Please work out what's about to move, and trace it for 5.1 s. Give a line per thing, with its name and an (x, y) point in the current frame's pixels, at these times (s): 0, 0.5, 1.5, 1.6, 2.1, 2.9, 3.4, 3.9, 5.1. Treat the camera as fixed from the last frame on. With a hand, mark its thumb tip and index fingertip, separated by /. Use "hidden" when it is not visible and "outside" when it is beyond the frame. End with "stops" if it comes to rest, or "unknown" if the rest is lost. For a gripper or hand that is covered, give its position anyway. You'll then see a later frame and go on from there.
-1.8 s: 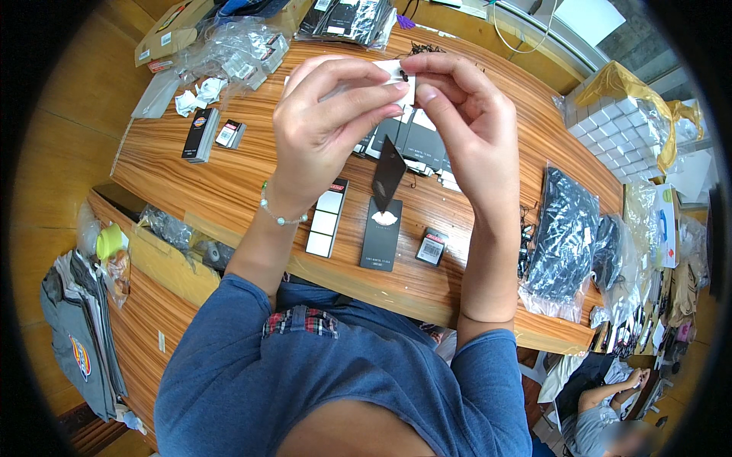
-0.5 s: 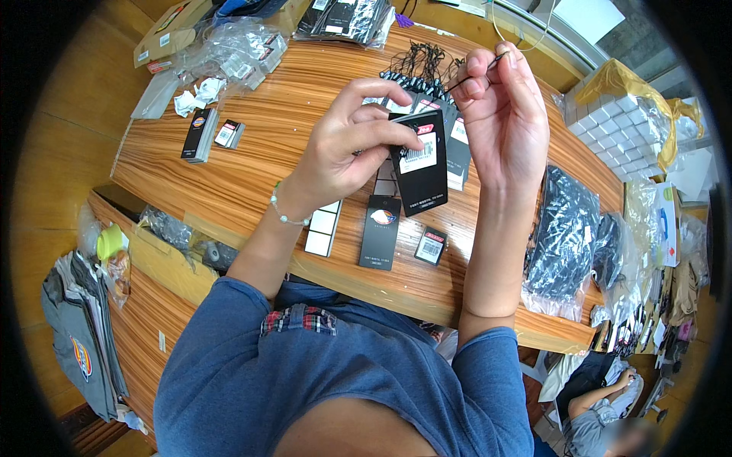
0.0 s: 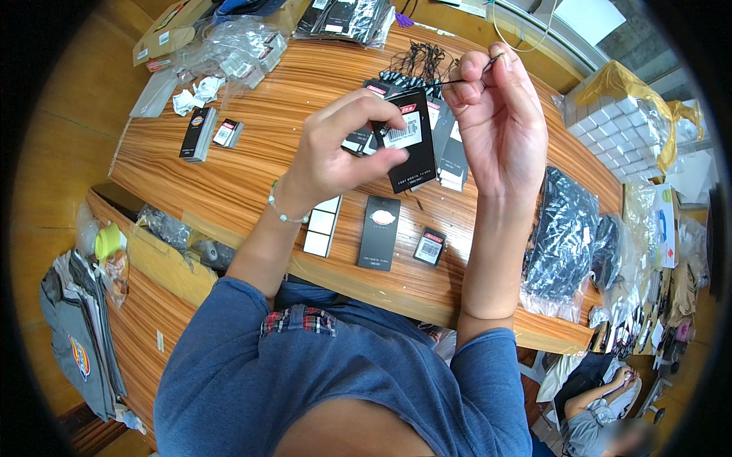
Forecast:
black hang tag set with cord: (408, 142) (386, 126) (383, 139) (382, 142) (370, 144) (374, 168) (394, 103) (451, 144) (464, 154)
left hand: (387, 129)/(397, 125) (369, 99)/(369, 85) (366, 93)/(367, 69) (364, 92)/(365, 68) (360, 92)/(366, 75) (363, 106)/(372, 92) (397, 98)/(379, 61) (449, 118)/(460, 99) (463, 149)/(470, 143)
right hand: (516, 59)/(501, 55) (486, 61)/(478, 46) (403, 79)/(415, 72) (402, 80)/(413, 73) (389, 94)/(400, 76) (377, 107)/(381, 77) (433, 60)/(415, 63) (535, 67)/(527, 55) (482, 60)/(470, 61)

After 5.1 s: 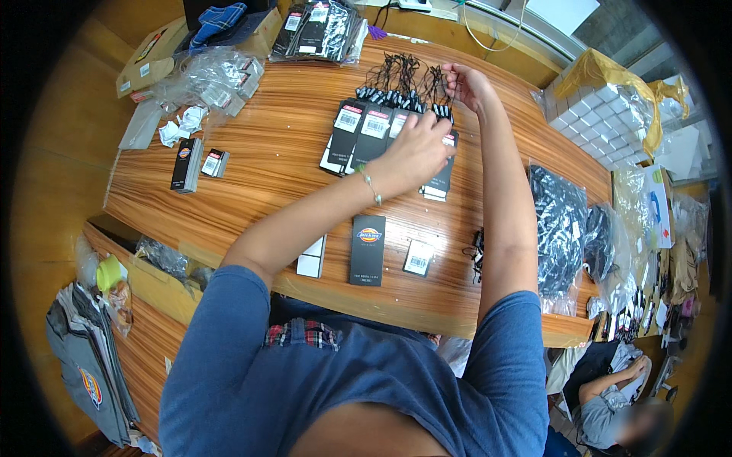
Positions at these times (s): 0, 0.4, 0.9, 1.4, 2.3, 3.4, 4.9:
black Dickies logo card: (367, 250) (367, 250) (367, 250) (367, 251) (371, 278) (376, 264) (441, 290)
small barcode tag: (419, 258) (419, 258) (419, 258) (418, 257) (392, 269) (377, 246) (453, 273)
left hand: (441, 159)/(448, 152) (417, 191)/(431, 159) (342, 214)/(347, 196) (362, 245)/(358, 212) (368, 252)/(372, 242) (365, 242)/(370, 231) (440, 268)/(452, 260)
right hand: (455, 64)/(443, 66) (442, 63)/(437, 66) (455, 64)/(454, 60) (423, 264)/(433, 241) (400, 268)/(411, 257) (539, 271)/(539, 264) (473, 263)/(499, 223)

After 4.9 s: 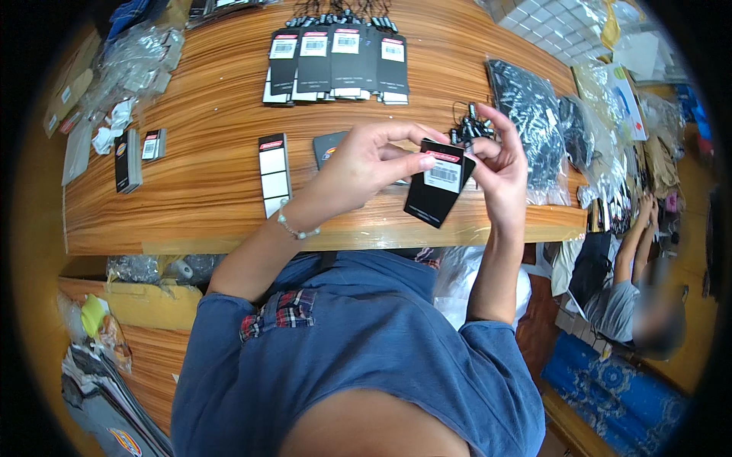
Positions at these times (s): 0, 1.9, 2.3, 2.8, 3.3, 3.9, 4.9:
black Dickies logo card: (435, 189) (388, 134) (387, 133) (392, 128) (386, 132) (395, 132) (396, 146)
small barcode tag: (443, 167) (389, 126) (391, 125) (393, 125) (388, 132) (396, 132) (375, 152)
black cord with plastic seal: hidden (427, 174) (414, 138) (408, 130) (404, 133) (408, 136) (432, 144)
left hand: (428, 164)/(438, 154) (383, 131)/(382, 105) (382, 129)/(381, 108) (386, 138)/(391, 120) (385, 140)/(388, 127) (389, 146)/(392, 128) (389, 170)/(401, 159)
right hand: (461, 155)/(477, 109) (468, 138)/(464, 129) (408, 141)/(414, 145) (410, 143)/(417, 143) (407, 143)/(413, 146) (405, 134)/(408, 140) (465, 119)/(458, 115)

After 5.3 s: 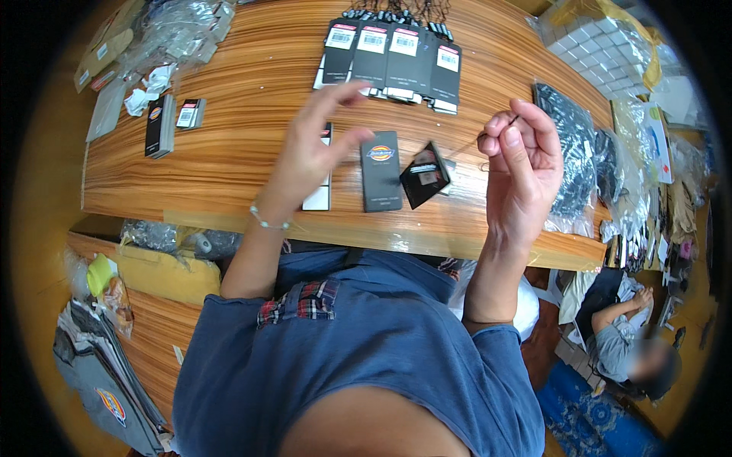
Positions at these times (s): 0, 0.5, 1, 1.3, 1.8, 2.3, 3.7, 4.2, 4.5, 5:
black Dickies logo card: (423, 177) (415, 150) (421, 185) (431, 185) (436, 188) (431, 185) (440, 180) (437, 184) (439, 182) (449, 172)
black cord with plastic seal: (469, 145) (455, 144) (445, 137) (455, 137) hidden hidden hidden hidden (481, 146) (496, 154)
narrow tag with white panels: (319, 173) (315, 166) (402, 139) (415, 143) (429, 164) (430, 154) (397, 111) (390, 120) (395, 131) (435, 129)
left hand: (375, 137)/(366, 90) (312, 147)/(309, 112) (417, 132)/(411, 117) (438, 146)/(437, 127) (448, 150)/(449, 122) (447, 153)/(447, 127) (439, 156)/(447, 150) (435, 155)/(444, 152) (437, 170)/(449, 163) (433, 150)/(429, 135)
right hand: (513, 131)/(517, 104) (497, 136)/(502, 117) (445, 143)/(460, 100) (458, 147)/(470, 111) (467, 142)/(484, 116) (462, 138)/(486, 118) (469, 129)/(466, 128) (455, 141)/(450, 138) (534, 118)/(524, 117) (557, 147)/(539, 141)

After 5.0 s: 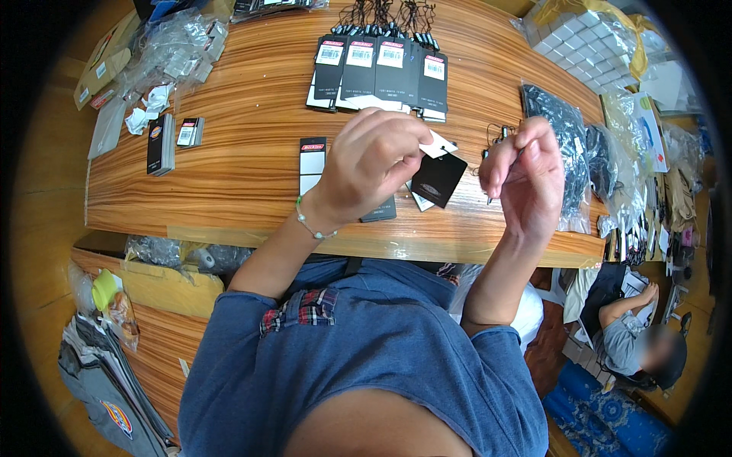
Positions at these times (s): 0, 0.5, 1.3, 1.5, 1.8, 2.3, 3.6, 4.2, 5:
black Dickies logo card: (436, 178) (452, 151) (423, 158) (412, 160) (405, 170) (412, 151) (403, 179) (402, 184) (421, 184)
small barcode tag: hidden hidden hidden hidden hidden (407, 147) (409, 173) (405, 178) hidden
black cord with plastic seal: (480, 158) (470, 129) (462, 130) (477, 137) (479, 144) (467, 140) (428, 146) (428, 157) (426, 163)
narrow tag with white panels: (421, 138) (401, 177) (444, 176) (438, 181) (427, 190) (445, 160) hidden hidden hidden
left hand: (422, 159)/(415, 144) (428, 150)/(434, 139) (455, 191)/(444, 143) (437, 179)/(446, 149) (429, 163)/(444, 152) (417, 137)/(409, 117) (422, 158)/(426, 134) (422, 148)/(410, 136) (411, 169)/(413, 151)
right hand: (539, 146)/(521, 142) (515, 116)/(502, 113) (528, 123)/(512, 117) (553, 126)/(538, 118) (545, 128)/(529, 119) (512, 120)/(502, 117) (446, 157)/(459, 127) (434, 161)/(449, 133) (439, 168)/(455, 139)

